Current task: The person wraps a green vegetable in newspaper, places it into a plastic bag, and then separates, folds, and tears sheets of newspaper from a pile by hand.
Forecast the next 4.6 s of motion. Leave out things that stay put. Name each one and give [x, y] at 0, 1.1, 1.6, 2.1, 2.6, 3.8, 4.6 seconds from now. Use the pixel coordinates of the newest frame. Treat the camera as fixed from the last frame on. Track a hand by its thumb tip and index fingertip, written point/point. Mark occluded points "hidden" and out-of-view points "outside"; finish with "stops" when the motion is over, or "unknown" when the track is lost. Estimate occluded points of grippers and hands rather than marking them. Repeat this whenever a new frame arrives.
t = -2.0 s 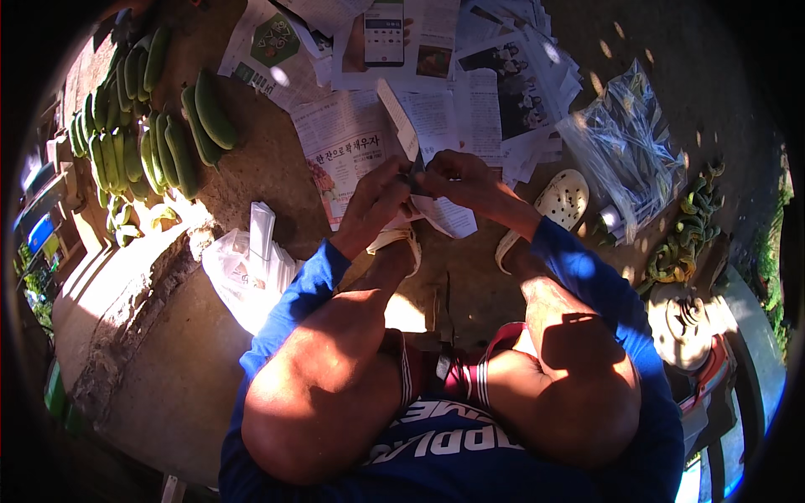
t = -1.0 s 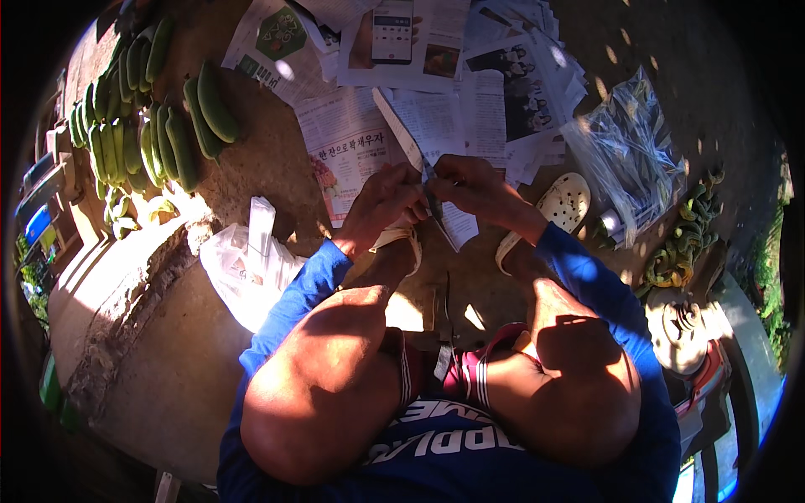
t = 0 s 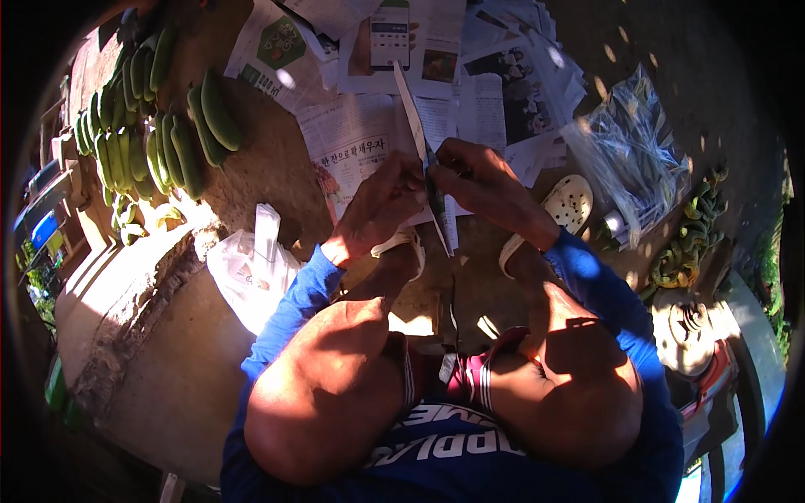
newspaper sheet with colorful store photo: [421, 157] [398, 220] [406, 199] [408, 196] stops
newspaper sheet with text and group photo: [428, 160] [412, 220] [416, 200] [416, 198] stops
left hand: [423, 199]/[423, 177] [401, 211]/[395, 198] [395, 201]/[402, 200] [405, 201]/[409, 201] [409, 194]/[415, 207] [401, 191]/[414, 203] [401, 189]/[414, 203]
right hand: [438, 175]/[444, 175] [417, 242]/[415, 234] [418, 215]/[411, 214] [417, 207]/[414, 214] stops

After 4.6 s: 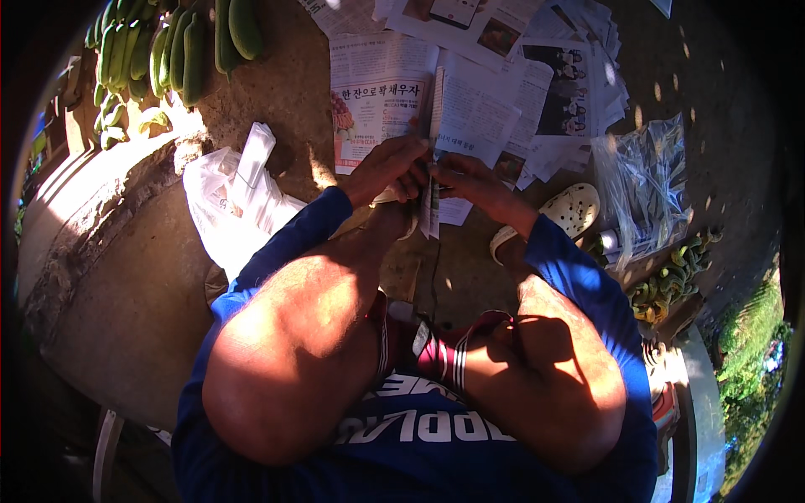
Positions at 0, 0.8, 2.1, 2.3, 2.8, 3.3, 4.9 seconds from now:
newspaper sheet with colorful store photo: [429, 151] [429, 153] [426, 153] [426, 154] [432, 155] [434, 156] [367, 119]
newspaper sheet with text and group photo: [434, 151] [434, 153] [435, 153] [435, 154] [435, 155] [439, 156] [486, 130]
left hand: [423, 142]/[428, 161] [424, 144]/[428, 162] [426, 161]/[429, 163] [425, 162]/[428, 165] [427, 161]/[425, 169] [431, 162]/[427, 174] [307, 127]/[314, 121]
right hand: [436, 169]/[429, 174] [437, 171]/[428, 174] [438, 172]/[428, 175] [437, 173]/[428, 176] [433, 181]/[431, 178] [435, 178]/[433, 181] [537, 153]/[532, 162]

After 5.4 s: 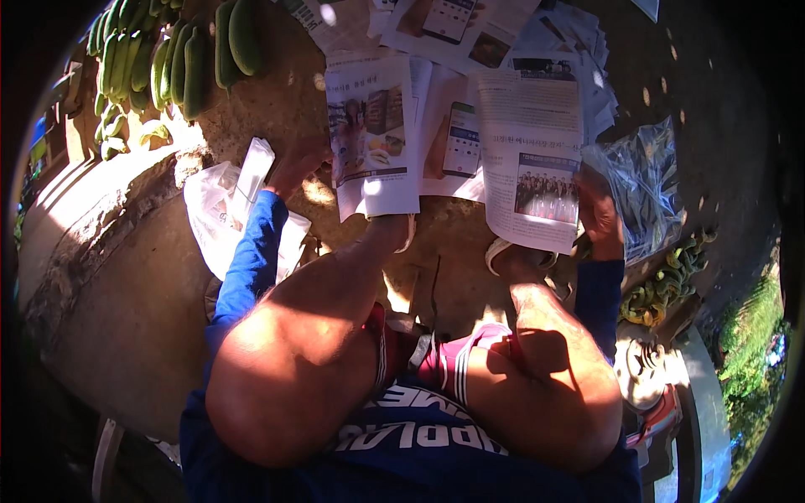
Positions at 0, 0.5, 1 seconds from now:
newspaper sheet with text and group photo: [531, 153] [506, 146] [452, 150]
left hand: [325, 153]/[330, 141] [335, 149]/[332, 151] [448, 135]/[429, 149]
right hand: [578, 175]/[567, 162] [517, 168]/[507, 166] [456, 173]/[458, 181]

